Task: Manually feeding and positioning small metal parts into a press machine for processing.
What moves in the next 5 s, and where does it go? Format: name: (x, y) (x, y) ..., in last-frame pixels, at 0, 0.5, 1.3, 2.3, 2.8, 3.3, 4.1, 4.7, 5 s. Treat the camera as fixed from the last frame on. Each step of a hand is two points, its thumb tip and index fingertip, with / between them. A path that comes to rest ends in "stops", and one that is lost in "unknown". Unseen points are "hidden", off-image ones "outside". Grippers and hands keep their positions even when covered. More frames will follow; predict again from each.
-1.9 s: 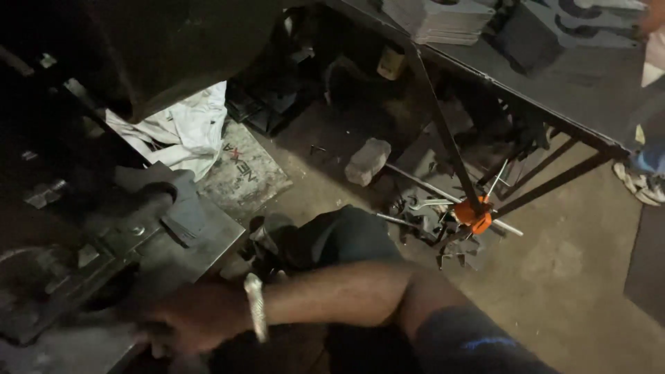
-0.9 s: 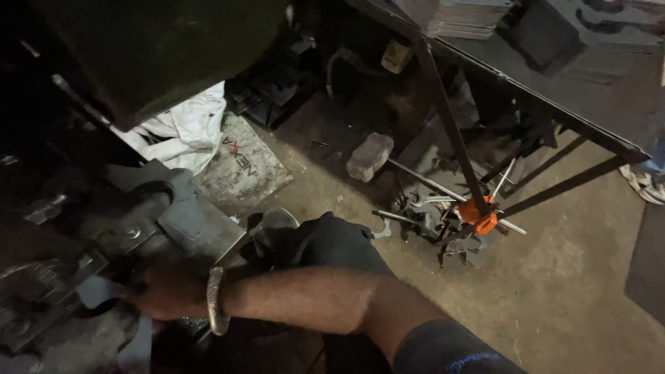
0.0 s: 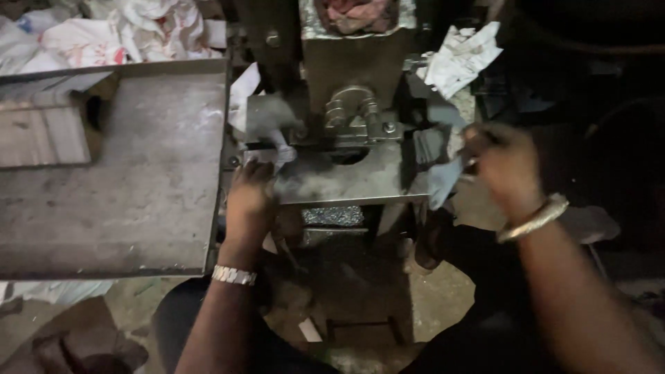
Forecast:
notched flat metal plate: (451, 154) (449, 113) (419, 127) (419, 127) (419, 127) hidden hidden hidden hidden
notched flat metal plate: (272, 145) (352, 180) (339, 174) (352, 187) (344, 185) (435, 157) (447, 117) (423, 127) (423, 127)
notched flat metal plate: hidden (270, 155) (270, 155) (270, 155) (290, 164) (351, 165) (352, 169) (347, 214) (353, 189)
left hand: (271, 185)/(273, 170) (329, 232)/(330, 220) (340, 218)/(339, 194) (259, 192)/(255, 172) (273, 202)/(272, 183) (344, 214)/(344, 189) (346, 217)/(352, 194) (337, 233)/(329, 195) (263, 192)/(251, 169)
right hand: (465, 134)/(468, 137) (454, 114)/(463, 108) (366, 187)/(369, 180) (359, 167)/(357, 179) (352, 162)/(346, 173) (443, 148)/(447, 144) (461, 102)/(451, 107) (368, 234)/(361, 214) (359, 174)/(359, 182)

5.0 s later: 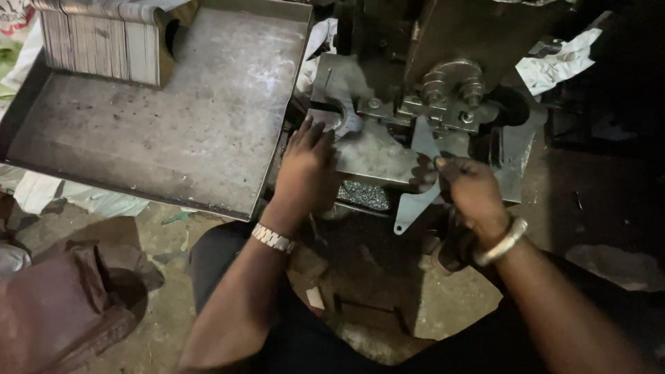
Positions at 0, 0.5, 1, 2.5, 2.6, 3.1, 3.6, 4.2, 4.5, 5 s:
notched flat metal plate: (426, 177) (419, 166) (427, 165) (533, 131) (533, 131) (533, 131) (533, 131) hidden hidden hidden
notched flat metal plate: (345, 114) (345, 114) (402, 153) (415, 171) (407, 195) (422, 166) (421, 166) (572, 118) (540, 104) (538, 126)
notched flat metal plate: hidden hidden hidden (342, 117) (342, 117) (342, 117) (397, 152) (440, 152) (447, 151) (436, 156)
left hand: (339, 155)/(334, 129) (331, 156)/(339, 130) (378, 185)/(392, 159) (413, 213)/(412, 177) (386, 193)/(382, 164) (332, 151)/(335, 123) (371, 195)/(377, 173) (414, 203)/(425, 179) (411, 200)/(425, 172) (416, 204)/(426, 179)
right hand: (438, 163)/(433, 172) (436, 145)/(430, 159) (444, 151)/(435, 159) (432, 203)/(424, 180) (434, 204)/(438, 197) (439, 146)/(427, 158) (437, 152)/(429, 162) (582, 126)/(587, 122) (539, 99)/(553, 98) (433, 194)/(431, 162)

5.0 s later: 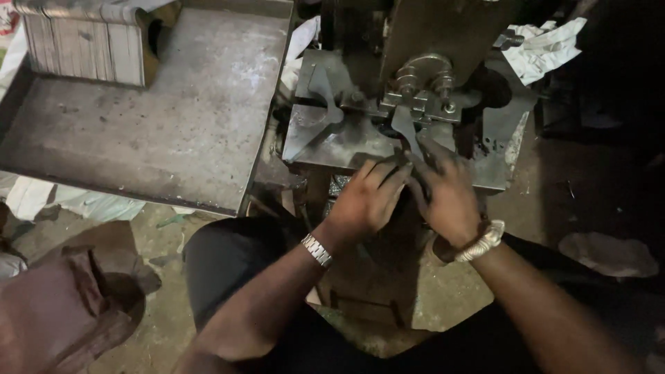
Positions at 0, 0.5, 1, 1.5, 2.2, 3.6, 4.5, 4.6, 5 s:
notched flat metal plate: (412, 143) (411, 163) (404, 155) (458, 164) (524, 118) hidden hidden hidden hidden
stack of punched metal plates: hidden hidden hidden hidden hidden (418, 130) (472, 115) (463, 116) (462, 123)
left hand: (400, 194)/(408, 169) (325, 142)/(321, 133) (336, 140)/(343, 142) (365, 160)/(363, 157) (429, 229)/(424, 225) (415, 140)/(425, 105) (484, 114)/(477, 106) (477, 113)/(472, 99) (467, 115)/(466, 84)
right hand: (417, 184)/(413, 152) (427, 152)/(420, 161) (423, 136)/(414, 145) (479, 147)/(477, 147) (539, 85)/(535, 85) (468, 106)/(443, 125) (524, 85)/(502, 79) (512, 83)/(494, 85) (494, 98)/(494, 81)

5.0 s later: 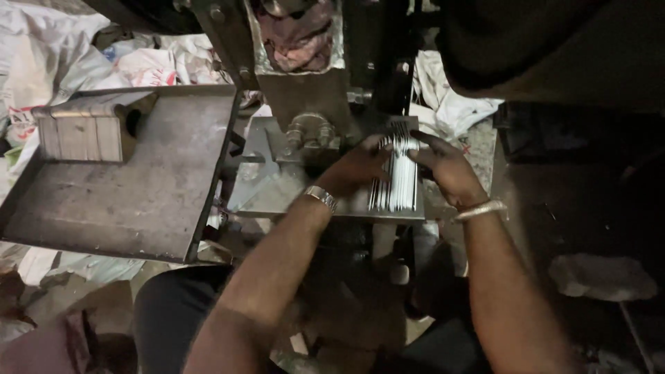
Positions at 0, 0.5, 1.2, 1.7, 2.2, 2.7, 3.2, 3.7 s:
stack of punched metal plates: (395, 173) (395, 172) (396, 174) (396, 172) (399, 171) (389, 164) (389, 177) (408, 182)
left hand: (396, 166)/(394, 140) (384, 157)/(387, 137) (397, 163)/(393, 142) (400, 162)/(396, 136) (393, 142)/(386, 128) (357, 262)/(361, 242) (354, 319)/(369, 309) (362, 294)/(362, 281)
right hand: (410, 152)/(415, 135) (398, 154)/(407, 135) (388, 157)/(397, 137) (387, 161)/(393, 139) (379, 154)/(416, 143) (370, 153)/(413, 148) (374, 167)/(416, 159) (380, 161)/(401, 164)

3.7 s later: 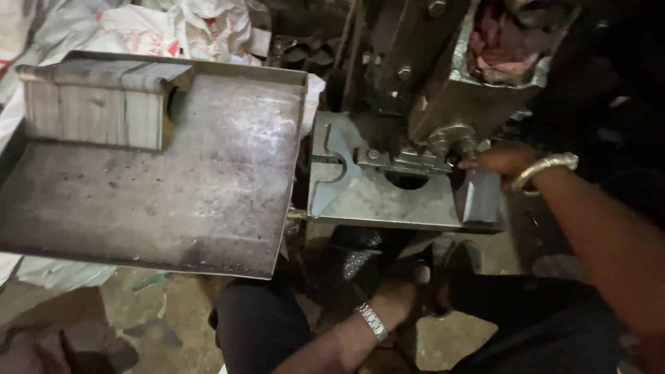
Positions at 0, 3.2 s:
left hand: (435, 293)/(424, 280) (346, 311)/(349, 295)
right hand: (461, 165)/(470, 168) outside

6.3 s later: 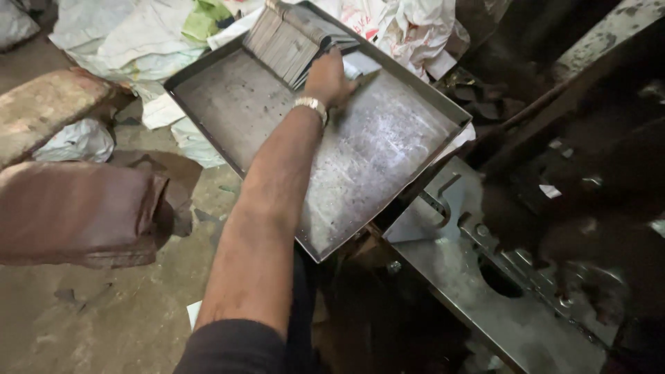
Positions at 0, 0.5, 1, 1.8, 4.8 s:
bundle of metal plate blanks: (348, 69) (349, 142) (350, 161) (438, 189) (439, 221)
left hand: (359, 79)/(338, 56) (354, 163)/(330, 138) (351, 198)/(330, 158) (454, 236)/(435, 187) (328, 59)/(330, 43)

